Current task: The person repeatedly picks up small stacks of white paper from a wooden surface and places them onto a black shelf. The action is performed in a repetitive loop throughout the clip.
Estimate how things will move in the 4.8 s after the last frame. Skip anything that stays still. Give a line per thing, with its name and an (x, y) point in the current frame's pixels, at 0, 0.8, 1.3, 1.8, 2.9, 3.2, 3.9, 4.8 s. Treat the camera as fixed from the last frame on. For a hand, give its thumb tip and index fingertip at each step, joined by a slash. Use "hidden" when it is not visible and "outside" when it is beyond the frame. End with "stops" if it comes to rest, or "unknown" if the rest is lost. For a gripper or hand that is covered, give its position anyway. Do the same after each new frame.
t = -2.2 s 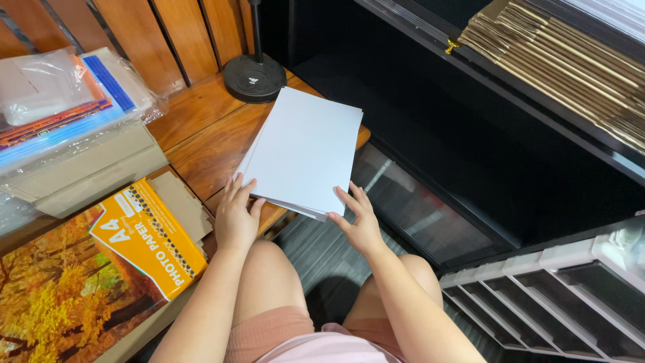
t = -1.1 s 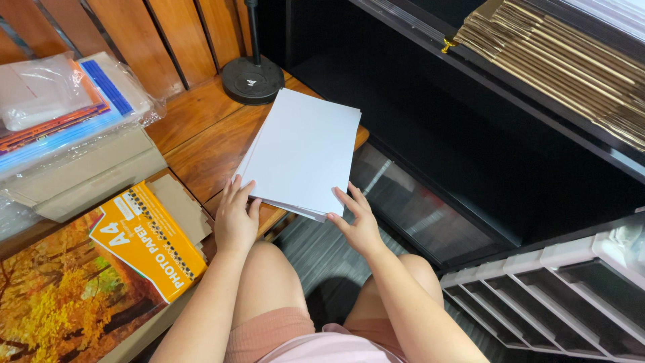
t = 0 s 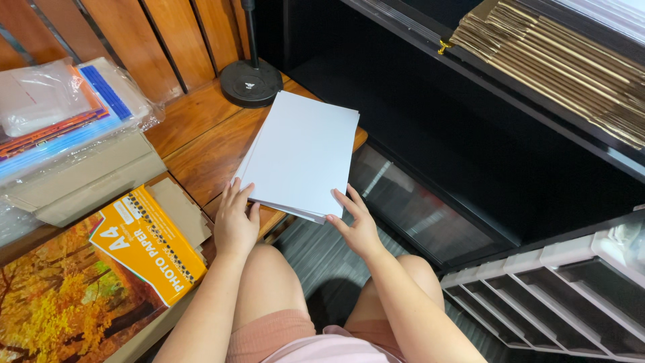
thin stack of white paper: (302, 154) (303, 154) (302, 151) (307, 142) outside outside outside outside
left hand: (257, 206)/(251, 186) (255, 202)/(251, 185) (257, 192)/(253, 177) (263, 181)/(251, 162) (370, 54)/(370, 38) outside outside outside
right hand: (327, 216)/(335, 190) (328, 215)/(336, 189) (334, 211)/(343, 187) (340, 192)/(347, 178) (549, 86)/(596, 63) outside outside outside

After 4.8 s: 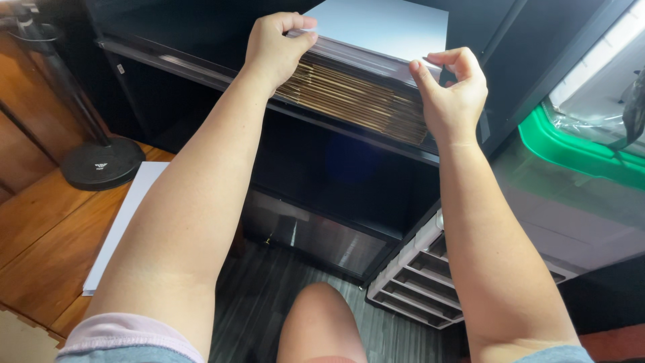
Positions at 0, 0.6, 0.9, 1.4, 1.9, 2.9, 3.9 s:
thin stack of white paper: (375, 27) (376, 29) (376, 29) (376, 29) (376, 46) stops
thin stack of white paper: (131, 207) (131, 207) (131, 207) (131, 207) (131, 207) (131, 207) (120, 234)
left hand: (315, 35)/(315, 22) (315, 37)/(316, 24) (316, 37)/(316, 24) (314, 38)/(317, 25) (308, 39)/(309, 12) (132, 293)/(101, 275) (135, 291)/(82, 275)
right hand: (412, 61)/(430, 64) (416, 64)/(427, 65) (417, 65)/(427, 66) (417, 67)/(427, 68) (416, 71)/(435, 65) (198, 292)/(213, 248) (195, 287)/(215, 247)

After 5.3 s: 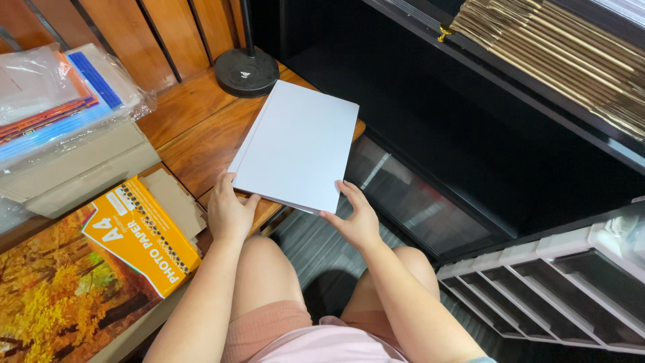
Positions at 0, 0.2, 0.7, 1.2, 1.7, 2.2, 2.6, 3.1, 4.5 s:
thin stack of white paper: (300, 145) (300, 146) (301, 146) (302, 145) (303, 145) (303, 145) (301, 144) (301, 144) (324, 92)
left hand: (257, 198)/(233, 176) (257, 198)/(234, 176) (263, 198)/(251, 175) (270, 200)/(261, 180) (265, 200)/(262, 179) (264, 199)/(262, 178) (264, 198)/(262, 178) (264, 199)/(261, 178) (250, 151)/(228, 136)
right hand: (320, 213)/(339, 181) (322, 213)/(339, 181) (325, 212)/(342, 182) (330, 211)/(343, 182) (331, 209)/(344, 182) (331, 209)/(344, 182) (332, 209)/(344, 182) (332, 208)/(345, 182) (368, 151)/(380, 125)

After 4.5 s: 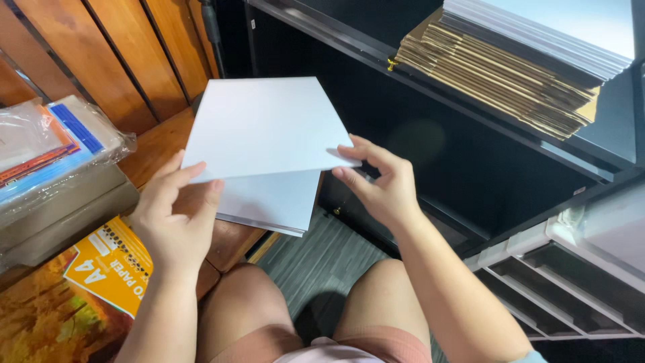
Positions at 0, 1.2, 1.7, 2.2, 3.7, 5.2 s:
thin stack of white paper: (269, 125) outside outside outside outside (566, 26)
left hand: (224, 179)/(202, 167) outside outside outside outside (241, 224)/(208, 201)
right hand: (332, 170)/(340, 147) (604, 24)/(624, 10) (612, 28)/(631, 21) (603, 34)/(619, 35) (605, 44)/(611, 43) (298, 233)/(313, 202)

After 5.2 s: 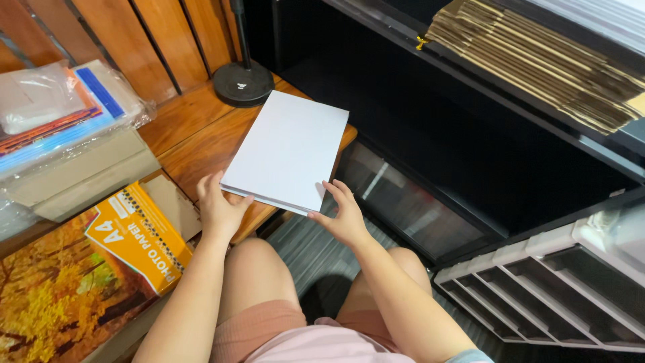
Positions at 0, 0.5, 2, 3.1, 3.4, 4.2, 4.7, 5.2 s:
left hand: (252, 200)/(221, 175) (256, 197)/(221, 175) (253, 196)/(228, 178) (258, 201)/(256, 180) stops
right hand: (307, 213)/(324, 184) (304, 213)/(321, 182) (310, 216)/(327, 182) (330, 210)/(342, 182) stops

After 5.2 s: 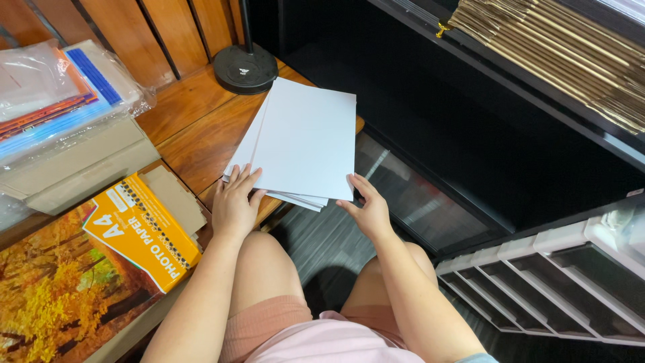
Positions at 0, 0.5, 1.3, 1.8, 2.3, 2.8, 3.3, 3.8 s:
thin stack of white paper: (306, 139) (309, 136) (297, 99) outside outside outside outside outside
left hand: (265, 192)/(261, 171) (269, 189)/(263, 167) (243, 156)/(231, 137) (266, 56)/(254, 34) outside outside outside outside
right hand: (337, 202)/(351, 176) (343, 197)/(350, 181) (353, 157)/(363, 134) (463, 78)/(483, 48) outside outside outside outside

